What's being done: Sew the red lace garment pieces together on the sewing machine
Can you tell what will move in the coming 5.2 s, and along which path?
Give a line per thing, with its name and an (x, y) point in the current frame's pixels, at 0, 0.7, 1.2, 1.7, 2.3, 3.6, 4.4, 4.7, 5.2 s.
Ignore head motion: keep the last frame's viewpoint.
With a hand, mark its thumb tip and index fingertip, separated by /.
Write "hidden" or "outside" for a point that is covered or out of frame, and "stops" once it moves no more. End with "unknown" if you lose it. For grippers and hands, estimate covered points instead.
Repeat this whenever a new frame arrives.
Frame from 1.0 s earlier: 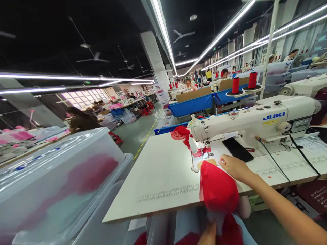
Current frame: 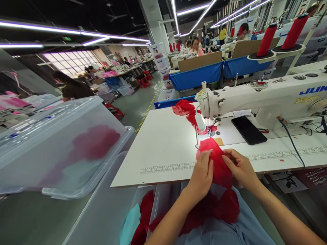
red lace garment piece: (217, 163) (213, 158) (215, 162) (214, 165) (213, 164) (216, 164) stops
left hand: (208, 158)/(213, 152) (211, 145)/(212, 143) (202, 153)/(204, 147) (211, 147)/(209, 152) (208, 151)/(210, 146) (209, 152)/(212, 153) (208, 151)/(211, 153) (208, 149)/(210, 151) (208, 148)/(210, 150)
right hand: (222, 156)/(219, 156) (218, 143)/(208, 151) (223, 152)/(222, 151) (217, 151)/(219, 153) (216, 146)/(216, 145) (218, 141)/(213, 141) (214, 140)/(210, 140) (214, 139)/(209, 138) (213, 138)/(209, 137)

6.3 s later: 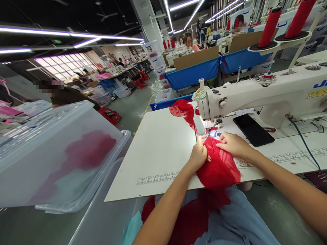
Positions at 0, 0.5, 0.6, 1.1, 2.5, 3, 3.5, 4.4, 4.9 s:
left hand: (205, 149)/(207, 139) (206, 148)/(207, 137) (206, 149)/(211, 140) (207, 142)/(204, 147) (203, 145)/(209, 139) (203, 144)/(210, 139) (202, 144)/(208, 140) stops
right hand: (219, 143)/(221, 144) (215, 137)/(216, 133) (219, 135)/(218, 132) (218, 147)/(208, 143) (222, 135)/(223, 137) (219, 143)/(209, 141) (221, 143)/(209, 140) (221, 141)/(210, 138) (218, 141)/(210, 137)

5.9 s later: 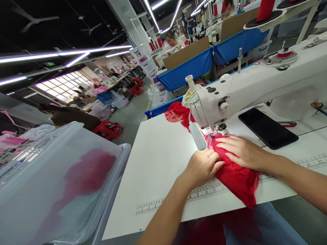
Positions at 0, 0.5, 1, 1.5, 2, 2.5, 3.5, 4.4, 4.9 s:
red lace garment piece: (235, 171) (235, 170) (234, 168) (234, 167) (233, 168) (234, 168) (229, 162) stops
left hand: (223, 161)/(216, 164) (229, 173)/(221, 152) (229, 173)/(220, 151) (222, 164)/(217, 147) (226, 166)/(215, 159) (229, 172)/(220, 152) (226, 165)/(215, 146) (225, 166)/(217, 148) (221, 160)/(215, 146)
right hand: (227, 152)/(217, 149) (234, 151)/(221, 152) (234, 148)/(221, 150) (230, 144)/(218, 146) (235, 149)/(224, 157) (236, 148)/(225, 154) (232, 144)/(219, 146) (233, 142)/(224, 147) (237, 143)/(219, 143)

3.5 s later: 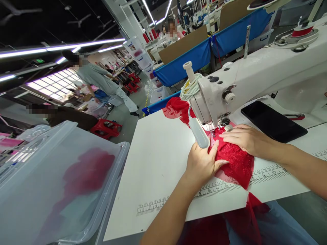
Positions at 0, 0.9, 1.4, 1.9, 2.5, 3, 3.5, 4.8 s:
red lace garment piece: (232, 159) (232, 157) (232, 157) (227, 155) (229, 156) (226, 157) (222, 151) (221, 142)
left hand: (229, 162)/(217, 142) (228, 163)/(219, 144) (224, 157)/(217, 143) unknown
right hand: (235, 140)/(221, 142) (237, 138)/(227, 143) (240, 139)/(221, 139) (242, 139)/(220, 140) (241, 136)/(219, 133) (243, 150)/(230, 151) (242, 149)/(226, 148) (232, 139)/(227, 138)

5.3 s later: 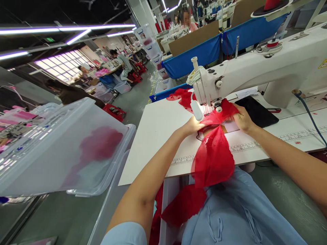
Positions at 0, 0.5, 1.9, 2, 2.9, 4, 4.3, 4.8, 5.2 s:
red lace garment piece: (217, 116) (219, 117) (218, 136) (218, 136) (217, 134) stops
left hand: (210, 125)/(206, 125) (209, 125)/(205, 128) (204, 132)/(211, 128) (205, 132)/(212, 127) unknown
right hand: (223, 109)/(222, 110) (224, 110)/(225, 114) (221, 124)/(224, 130) (221, 124)/(224, 130) (220, 125)/(218, 129) (220, 125)/(221, 130) (219, 123)/(222, 129) (219, 124)/(222, 131) (221, 122)/(224, 128)

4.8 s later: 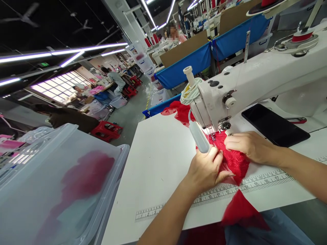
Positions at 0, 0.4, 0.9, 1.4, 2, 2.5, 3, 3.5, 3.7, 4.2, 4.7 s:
red lace garment piece: (231, 158) (230, 155) (231, 152) (228, 150) (227, 148) (224, 151) (227, 152) (228, 152) (228, 153) (227, 150) (228, 148)
left hand: (236, 173)/(220, 156) (228, 167)/(221, 149) (231, 170)/(221, 150) (225, 165)/(220, 149) (226, 166)/(214, 163) (228, 169)/(217, 156) (230, 171)/(221, 149) (230, 170)/(221, 149) (228, 168)/(220, 148) (229, 169)/(217, 146) (233, 173)/(219, 148)
right hand: (230, 145)/(236, 154) (232, 143)/(238, 150) (231, 140)/(238, 148) (234, 136)/(227, 136) (240, 138)/(232, 137) (233, 149)/(221, 151) (240, 142)/(239, 153) (242, 142)/(239, 154) (243, 142)/(237, 153) (245, 140)/(236, 148) (246, 137)/(236, 143)

